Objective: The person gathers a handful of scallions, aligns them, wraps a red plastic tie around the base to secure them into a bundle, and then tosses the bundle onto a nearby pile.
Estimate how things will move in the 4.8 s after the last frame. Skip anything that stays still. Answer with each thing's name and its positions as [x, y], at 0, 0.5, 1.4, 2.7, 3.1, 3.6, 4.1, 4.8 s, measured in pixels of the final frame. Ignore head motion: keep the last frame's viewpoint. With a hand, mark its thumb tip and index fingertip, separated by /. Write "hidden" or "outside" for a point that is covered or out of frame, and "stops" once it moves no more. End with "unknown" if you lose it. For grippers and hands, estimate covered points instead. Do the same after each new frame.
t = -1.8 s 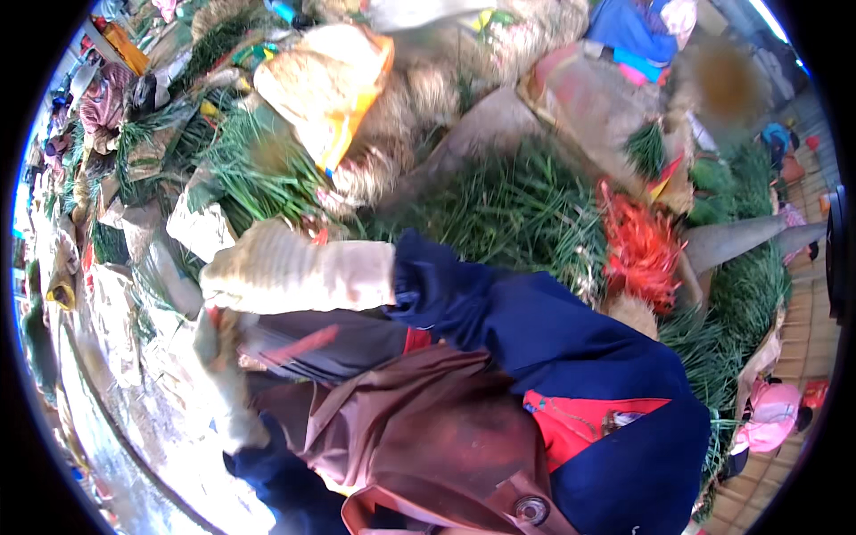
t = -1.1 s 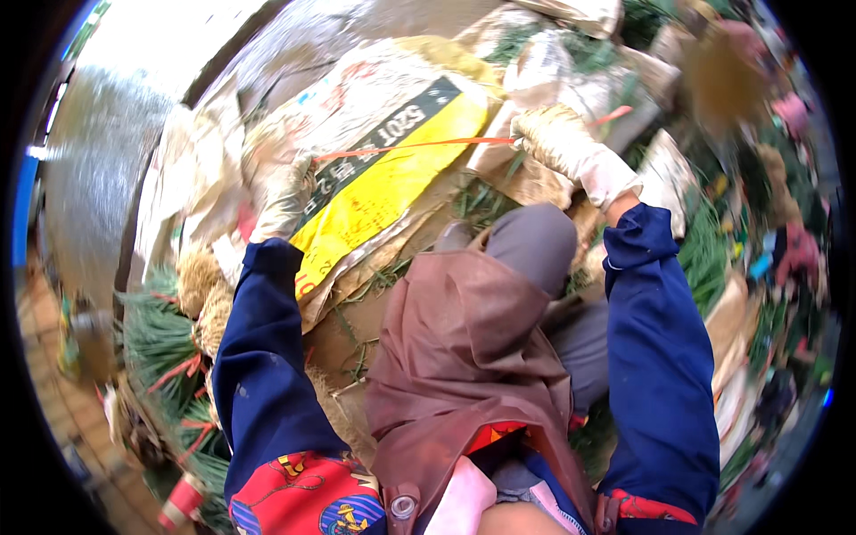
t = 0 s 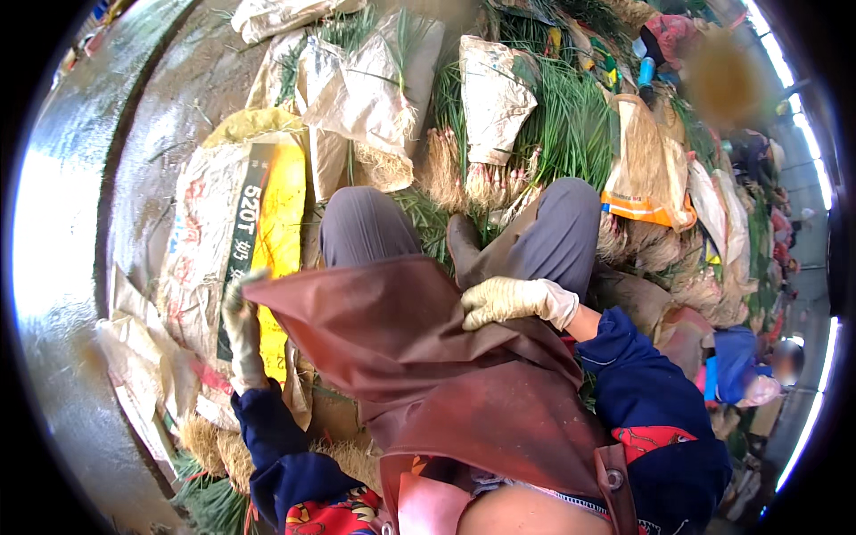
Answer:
bunch of scallions: hidden hidden hidden [503, 141] [534, 113] [499, 126] [489, 186] [471, 153]
left hand: [255, 295]/[257, 278] [318, 159]/[323, 136] [535, 179]/[521, 184] [485, 143]/[469, 127] [539, 118]/[542, 126] [512, 159]/[522, 155] [484, 221]/[502, 226] [511, 170]/[511, 177]
right hand: [468, 326]/[462, 311] [558, 239]/[565, 225] [564, 186]/[591, 195] [546, 181]/[562, 164] [572, 136]/[577, 134] [531, 141]/[521, 133] [489, 201]/[481, 204] [525, 183]/[532, 189]

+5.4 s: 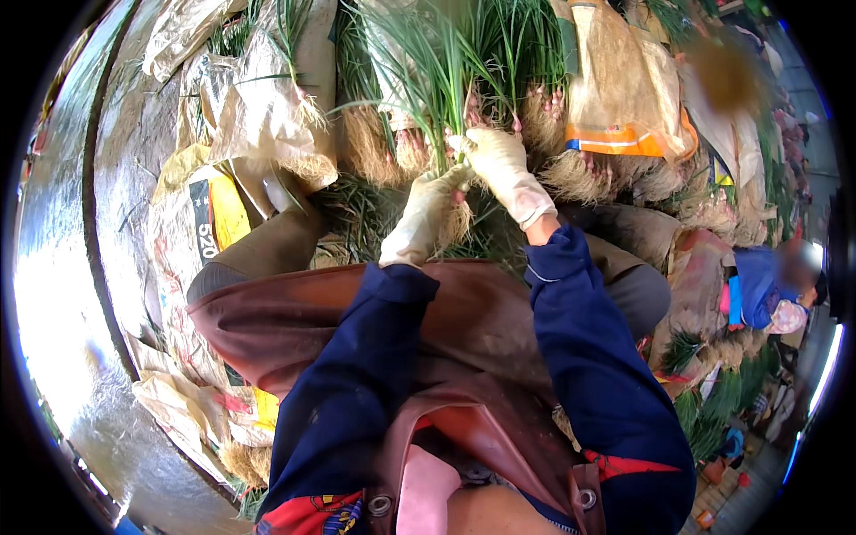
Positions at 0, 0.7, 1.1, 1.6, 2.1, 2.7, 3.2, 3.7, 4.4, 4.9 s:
bunch of scallions: [440, 144] [440, 166] [458, 175] [356, 170] [400, 125] [415, 128] [416, 161] [384, 152] [402, 153] [411, 156]
left hand: [457, 174]/[463, 177] [431, 211]/[463, 213] [441, 212]/[464, 222] [334, 185]/[371, 193] [444, 133]/[443, 131] [446, 132]/[451, 134] [438, 181]/[446, 188] [416, 153]/[426, 155] [428, 155]/[438, 163] [444, 166]/[449, 179]
right hand: [451, 144]/[462, 145] [458, 168]/[421, 187] [458, 178]/[430, 184] [460, 234]/[466, 227] [480, 95]/[484, 105] [459, 127]/[460, 129] [455, 151]/[443, 162] [460, 140]/[476, 143] [456, 163]/[466, 162] [438, 134]/[439, 142]

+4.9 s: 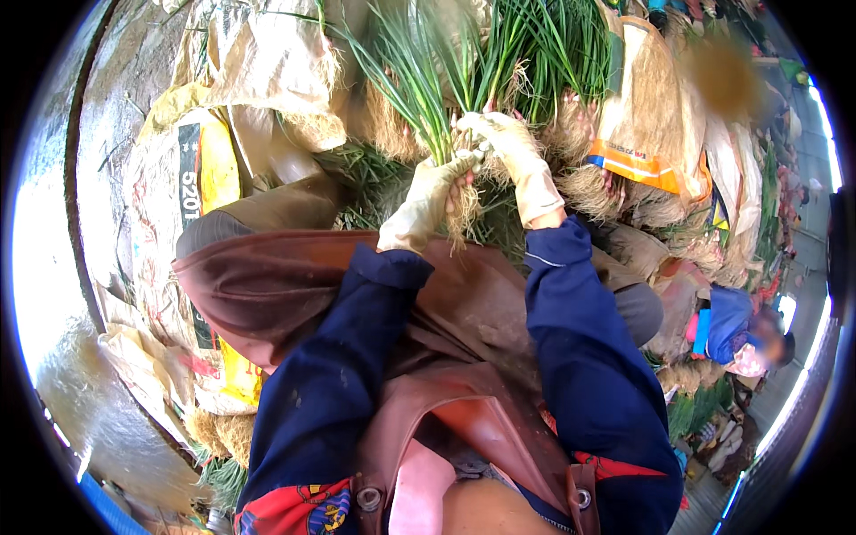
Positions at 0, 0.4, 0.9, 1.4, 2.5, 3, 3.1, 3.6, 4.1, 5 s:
bunch of scallions: [436, 136] [428, 164] [405, 134] [424, 143] [410, 141] [425, 147] [429, 148] [411, 149] [397, 155] [402, 152]
left hand: [470, 155]/[472, 169] [449, 208]/[459, 210] [438, 151]/[448, 144] [451, 166]/[457, 167] [443, 159]/[446, 157] [453, 163]/[452, 180] [455, 165]/[454, 182] [441, 167]/[435, 180] [424, 176]/[429, 176] [419, 182]/[427, 159]
right hand: [469, 119]/[466, 128] [483, 172]/[482, 181] [481, 105]/[506, 119] [469, 143]/[469, 153] [470, 130]/[474, 139] [468, 133]/[455, 139] [472, 131]/[460, 135] [462, 209]/[459, 207] [452, 219]/[465, 213] [469, 130]/[466, 152]

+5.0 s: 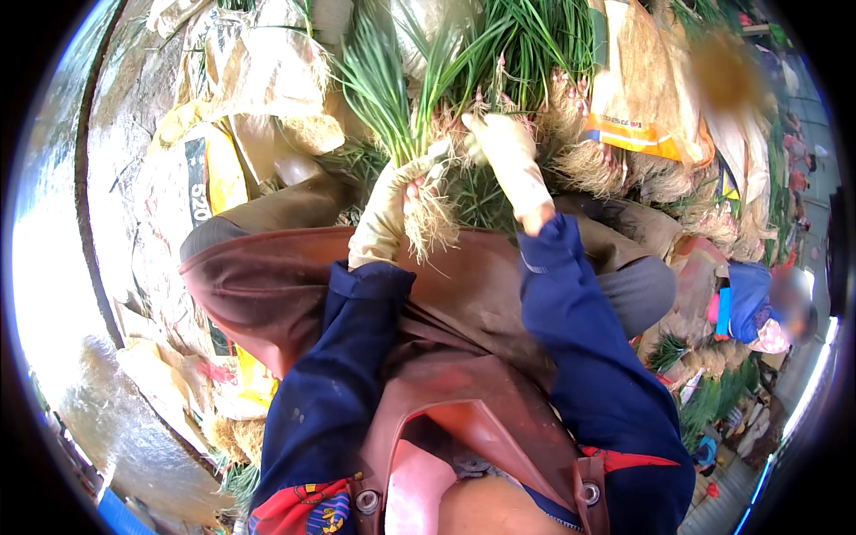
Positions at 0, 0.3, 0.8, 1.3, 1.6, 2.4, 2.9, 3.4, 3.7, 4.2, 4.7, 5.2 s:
bunch of scallions: [405, 140] [398, 138] [423, 142] [415, 138] [415, 124] [434, 149] [402, 138] [401, 140] [405, 141] [415, 144] [436, 155] [433, 156]
left hand: [423, 168]/[430, 147] [425, 156]/[426, 156] [442, 161]/[454, 156] [442, 161]/[446, 155] [442, 155]/[446, 138] [460, 175]/[459, 194] [427, 164]/[437, 158] [434, 159]/[436, 149] [435, 167]/[438, 155] [447, 166]/[454, 156] [466, 187]/[469, 179] [447, 185]/[464, 179]
right hand: [470, 117]/[470, 140] [455, 122]/[462, 130] [484, 153]/[491, 152] [449, 183]/[449, 173] [498, 110]/[510, 117] [453, 150]/[454, 153] [461, 142]/[454, 127] [503, 110]/[513, 112] [483, 113]/[499, 116] [511, 152]/[512, 161] [504, 153]/[494, 157] [483, 160]/[491, 155]

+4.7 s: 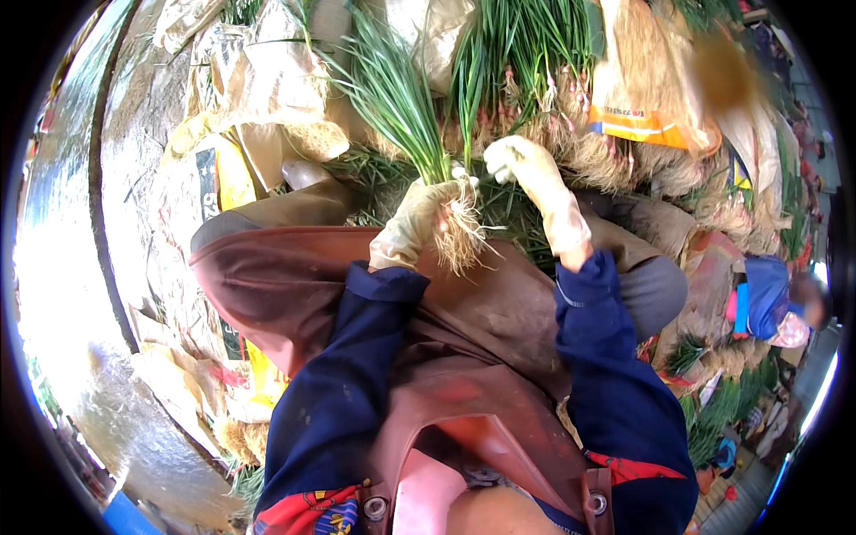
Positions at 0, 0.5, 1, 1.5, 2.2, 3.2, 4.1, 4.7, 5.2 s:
bunch of scallions: [429, 155] [423, 156] [400, 143] [420, 152] [409, 146] [416, 143] [411, 152] [410, 155] [422, 157]
left hand: [461, 185]/[464, 178] [438, 183]/[457, 176] [421, 166]/[432, 148] [445, 176]/[451, 168] [423, 168]/[433, 168] [444, 164]/[458, 158] [439, 173]/[452, 164] [436, 180]/[446, 167] [443, 171]/[457, 174]
right hand: [497, 148]/[488, 153] [482, 158]/[490, 153] [471, 109]/[483, 112] [471, 157]/[485, 166] [440, 128]/[423, 142] [467, 165]/[473, 177] [473, 176]/[487, 182] [464, 133]/[470, 145] [454, 138]/[446, 144]

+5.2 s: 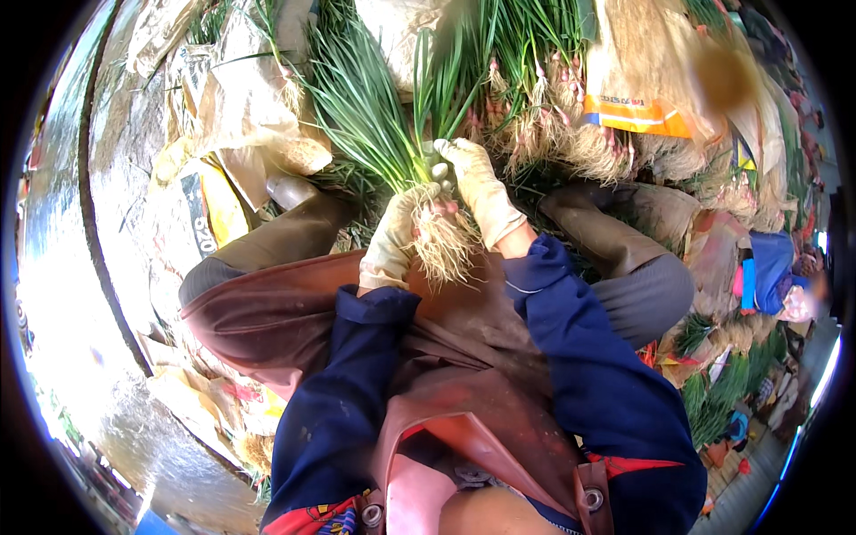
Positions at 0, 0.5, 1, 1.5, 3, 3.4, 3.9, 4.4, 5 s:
bunch of scallions: [408, 167] [410, 164] [387, 161] [393, 160] [374, 172] [382, 163] [398, 161] stops
left hand: [431, 182]/[446, 183] [424, 187]/[441, 163] [405, 186]/[420, 149] [413, 184]/[426, 172] [391, 208]/[408, 159] [399, 187]/[413, 160] [418, 187]/[431, 171] [428, 193]/[447, 178] [408, 186]/[433, 177]
right hand: [440, 143]/[433, 150] [458, 151]/[449, 157] [441, 112]/[460, 116] [447, 159]/[446, 162] [449, 115]/[463, 114] [450, 121]/[460, 123] [457, 187]/[467, 181] [440, 138]/[438, 145] [431, 135]/[446, 140]

